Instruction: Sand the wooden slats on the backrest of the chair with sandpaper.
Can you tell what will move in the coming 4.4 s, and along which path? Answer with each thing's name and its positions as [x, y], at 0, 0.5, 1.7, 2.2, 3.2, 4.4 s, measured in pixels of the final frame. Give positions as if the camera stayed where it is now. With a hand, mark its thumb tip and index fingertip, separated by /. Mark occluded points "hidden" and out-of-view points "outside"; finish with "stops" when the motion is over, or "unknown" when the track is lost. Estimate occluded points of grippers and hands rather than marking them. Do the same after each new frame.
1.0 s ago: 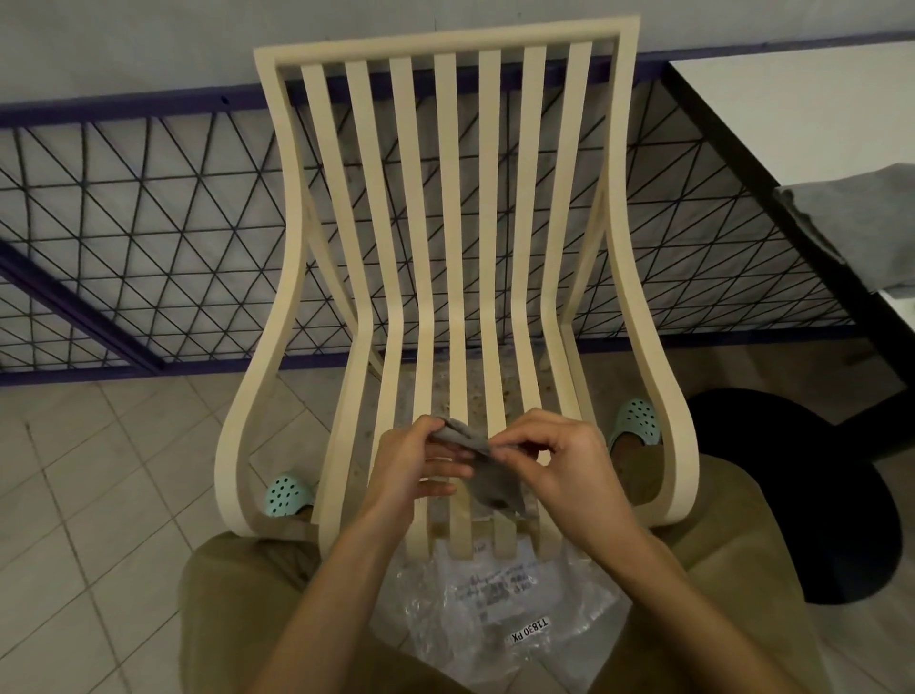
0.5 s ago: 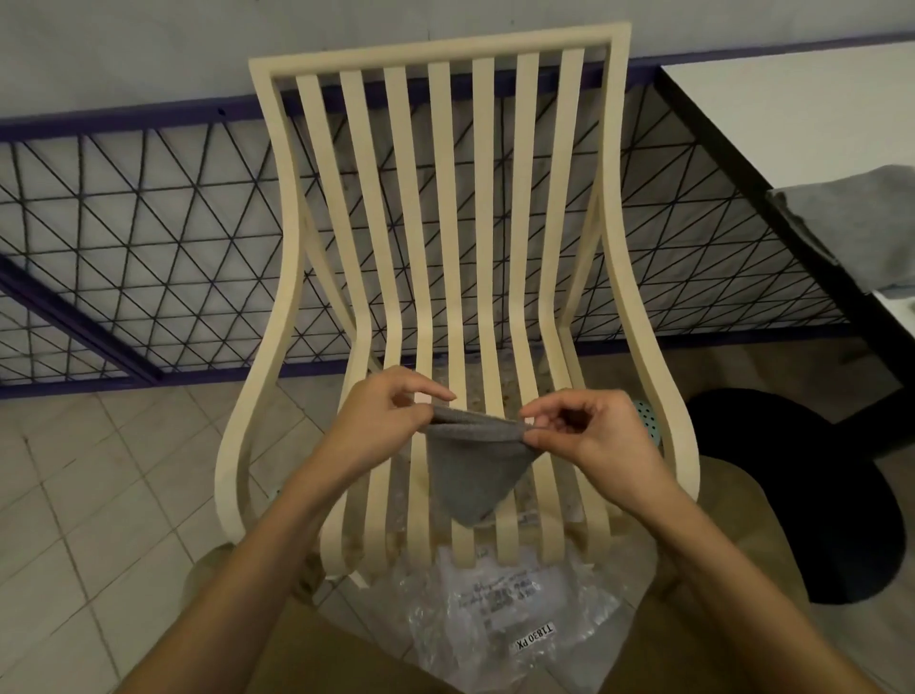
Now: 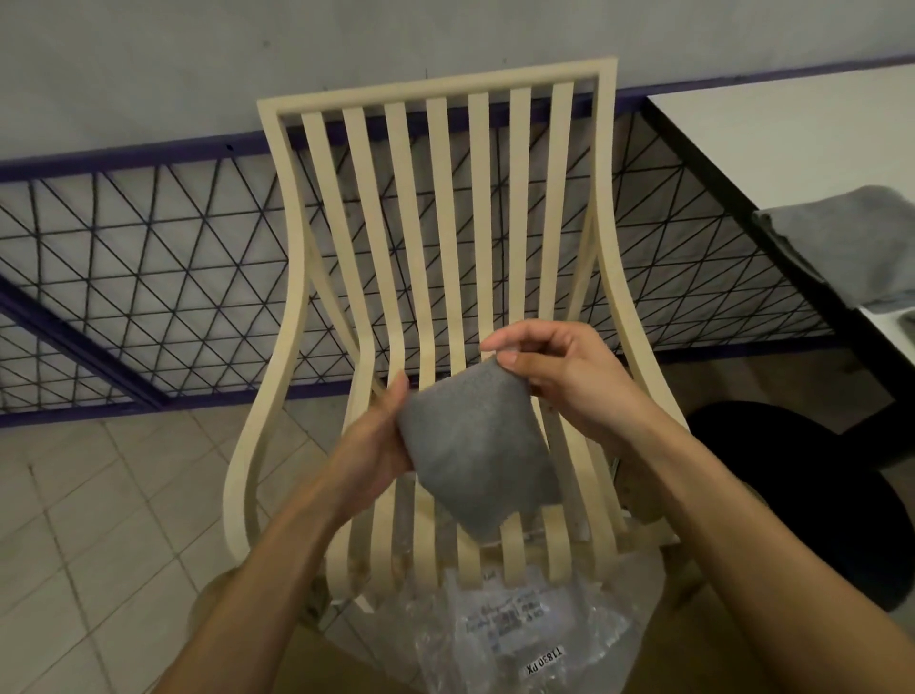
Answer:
small gray sanding sheet: [479, 446] [449, 457] [497, 399] [492, 416] [617, 170] [813, 177]
left hand: [417, 366]/[462, 395] [447, 385]/[456, 371] [454, 414]/[446, 361] [420, 390]/[461, 380] [597, 159]/[572, 126] [830, 192]/[793, 156]
right hand: [499, 356]/[482, 349] [486, 476]/[465, 461] [525, 380]/[500, 397] [552, 364]/[524, 360] [642, 126]/[635, 114] [861, 167]/[850, 153]

